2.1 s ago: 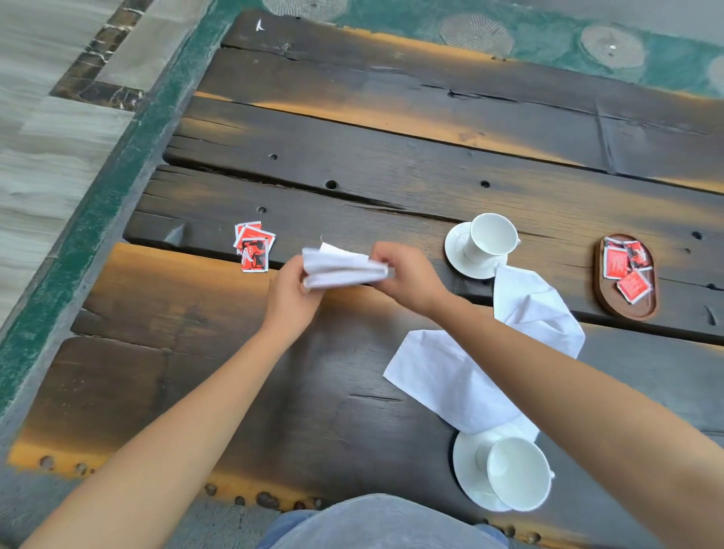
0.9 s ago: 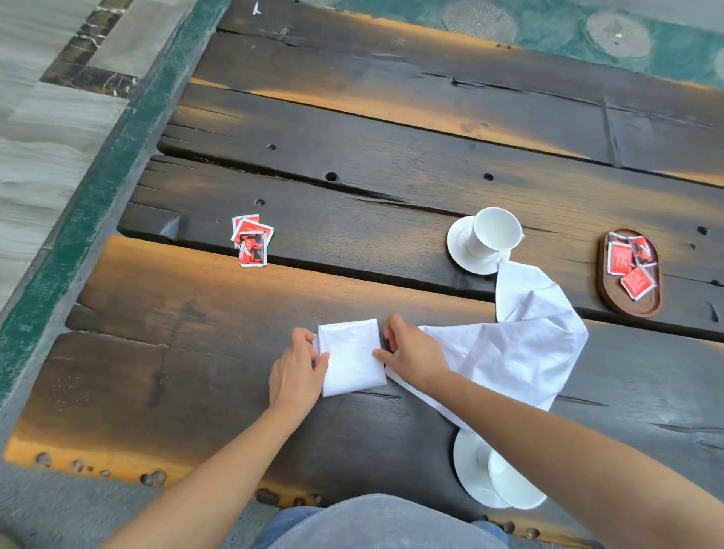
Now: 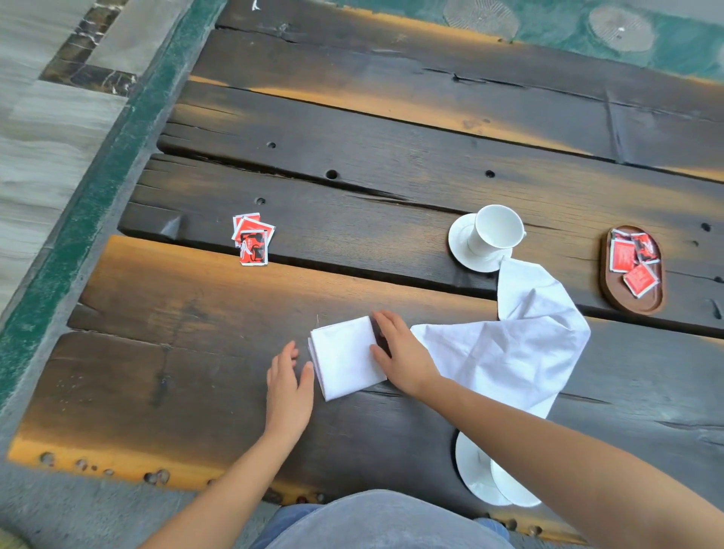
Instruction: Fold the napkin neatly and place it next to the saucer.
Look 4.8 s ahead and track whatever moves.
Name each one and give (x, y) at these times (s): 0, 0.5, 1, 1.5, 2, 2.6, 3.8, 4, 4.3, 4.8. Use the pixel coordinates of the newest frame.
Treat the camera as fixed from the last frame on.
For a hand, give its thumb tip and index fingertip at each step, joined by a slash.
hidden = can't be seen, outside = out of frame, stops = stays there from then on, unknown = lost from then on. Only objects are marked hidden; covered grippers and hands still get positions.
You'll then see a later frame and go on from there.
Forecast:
white cloth napkin: (346, 358) (344, 360) (349, 375) (433, 341) (571, 280) (564, 228) (535, 253) stops
white cloth napkin: (511, 346) (511, 346) (511, 346) (511, 346) (511, 346) (511, 346) (515, 363) (505, 367) (523, 372) (570, 400)
left hand: (307, 362)/(293, 339) (322, 365)/(311, 341) (326, 376)/(325, 370) (403, 342)/(406, 337) (547, 278)/(543, 265) (556, 238)/(542, 226) (523, 292)/(518, 275) (521, 297)/(512, 289) (536, 301)/(534, 301) (533, 281)/(559, 287)
right hand: (373, 344)/(374, 311) (367, 359)/(367, 328) (372, 369)/(360, 361) (460, 340)/(455, 322) (604, 291)/(609, 277) (593, 245)/(598, 224) (562, 289)/(563, 279) (553, 300)/(552, 291) (575, 310)/(561, 301) (589, 316)/(603, 317)

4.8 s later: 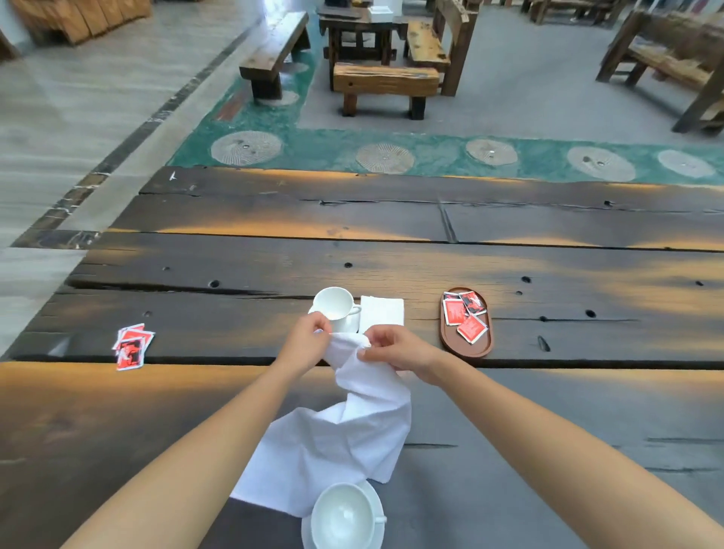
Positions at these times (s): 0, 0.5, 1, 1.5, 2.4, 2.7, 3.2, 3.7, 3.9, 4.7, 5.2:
white cloth napkin: (343, 430) (188, 411) (65, 398) outside (198, 479) (202, 477) (216, 461) (218, 463) (215, 461) (203, 431) (210, 432)
left hand: (320, 336)/(330, 336) (100, 238)/(130, 222) outside outside outside (31, 529)/(47, 517) (73, 471)/(79, 468) (77, 451)/(77, 449) (138, 422)/(145, 414) (199, 440)/(182, 401) (162, 501)/(171, 429)
right hand: (357, 356)/(364, 354) (194, 312)/(210, 304) (247, 350)/(253, 332) (132, 134)/(135, 142) (304, 402)/(299, 410) (304, 384)/(293, 393) (307, 357)/(305, 365) (305, 360)/(307, 357) (294, 375)/(296, 370) (236, 451)/(238, 429) (255, 480)/(252, 415)

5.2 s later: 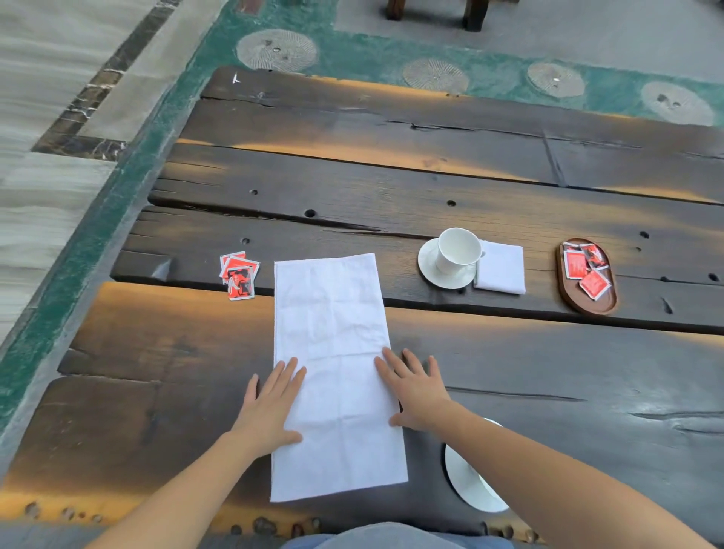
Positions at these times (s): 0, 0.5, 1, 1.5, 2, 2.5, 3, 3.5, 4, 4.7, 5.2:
white cloth napkin: (335, 368) (335, 372) (333, 376) (333, 368) (331, 394) (337, 394) (339, 383) stops
left hand: (305, 429)/(302, 363) (297, 491)/(318, 423) (291, 502)/(312, 440) (289, 471)/(305, 441) (285, 419)/(291, 430) (273, 377)/(288, 360) (278, 351)/(290, 347) (280, 345)/(287, 343) (313, 399)/(321, 359) (294, 434)/(306, 374) (293, 435)/(305, 372)
right hand: (391, 418)/(380, 355) (388, 455)/(360, 419) (403, 468)/(378, 444) (404, 424)/(389, 421) (392, 421)/(399, 442) (392, 363)/(378, 365) (393, 343)/(385, 354) (390, 329)/(384, 347) (348, 403)/(335, 362) (399, 427)/(374, 362) (403, 428)/(373, 356)

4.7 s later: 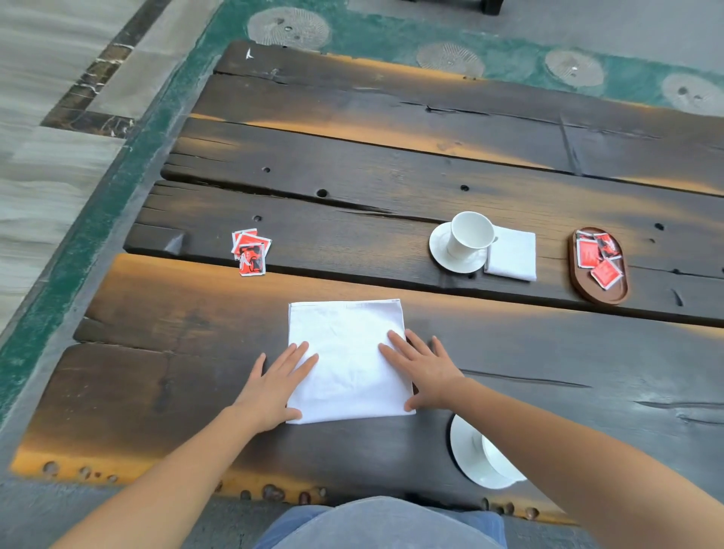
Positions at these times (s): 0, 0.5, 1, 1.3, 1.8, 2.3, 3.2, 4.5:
white cloth napkin: (348, 360) (349, 359) (347, 370) (345, 367) (347, 353) (349, 367) (354, 371) (359, 374)
left hand: (303, 408)/(315, 350) (302, 409)/(315, 349) (310, 436)/(318, 374) (318, 441)/(319, 374) (293, 379)/(310, 389) (287, 379)/(299, 368) (310, 379)/(304, 351) (319, 394)/(313, 347)
right hand: (405, 405)/(383, 342) (409, 407)/(383, 335) (405, 418)/(394, 383) (398, 399)/(398, 389) (403, 384)/(399, 377) (410, 362)/(420, 366) (406, 372)/(403, 350) (427, 378)/(389, 350)

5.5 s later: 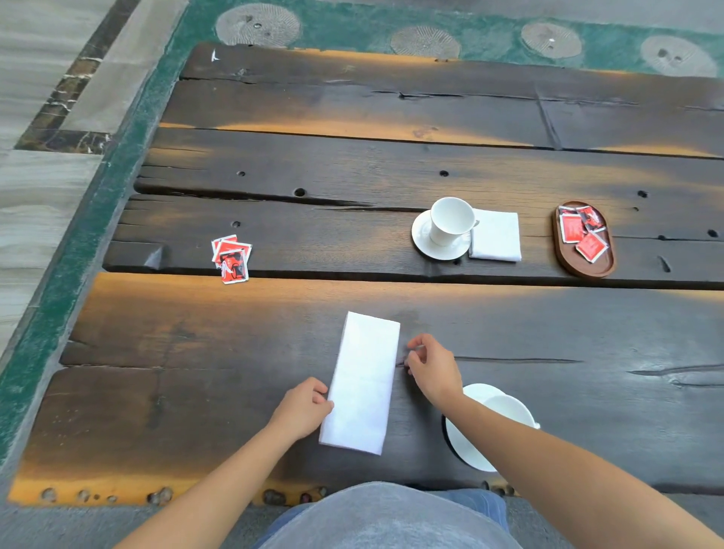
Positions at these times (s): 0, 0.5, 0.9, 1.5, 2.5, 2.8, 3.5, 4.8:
white cloth napkin: (361, 383) (360, 379) (356, 378) (354, 342) (353, 376) (357, 376) (360, 381) (369, 400)
left hand: (328, 399)/(324, 389) (342, 374)/(340, 369) (336, 374)/(330, 367) (331, 341)/(331, 332) (334, 394)/(319, 413) (335, 379)/(313, 404) (347, 397)/(349, 348) (344, 420)/(339, 410)
right hand: (414, 354)/(408, 353) (395, 371)/(392, 370) (377, 370)/(382, 360) (371, 334)/(365, 327) (381, 386)/(387, 386) (387, 373)/(389, 384) (377, 388)/(370, 354) (392, 377)/(385, 370)

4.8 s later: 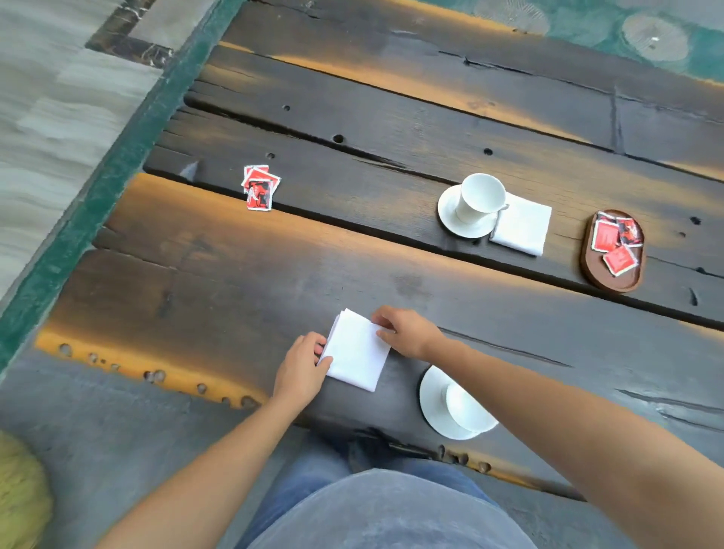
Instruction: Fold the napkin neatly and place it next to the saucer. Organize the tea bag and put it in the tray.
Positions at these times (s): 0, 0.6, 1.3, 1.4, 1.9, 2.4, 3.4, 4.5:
white cloth napkin: (356, 350) (392, 375) (394, 378) (403, 378) stops
bunch of red tea bags: (260, 187) (260, 187) (260, 187) (260, 187) (260, 187) (263, 190) (260, 194) (295, 198)
left hand: (327, 357)/(325, 348) (364, 385)/(362, 376) (371, 376)/(366, 374) (362, 360)/(357, 361) (245, 209)/(241, 206) (248, 174)/(239, 165) (244, 180)/(253, 174) (271, 182)/(279, 176)
right hand: (382, 330)/(377, 324) (421, 345)/(410, 347) (423, 342)/(415, 350) (418, 333)/(415, 345) (299, 224)/(305, 221) (257, 194)/(281, 176) (263, 195)/(264, 174) (307, 200)/(310, 204)

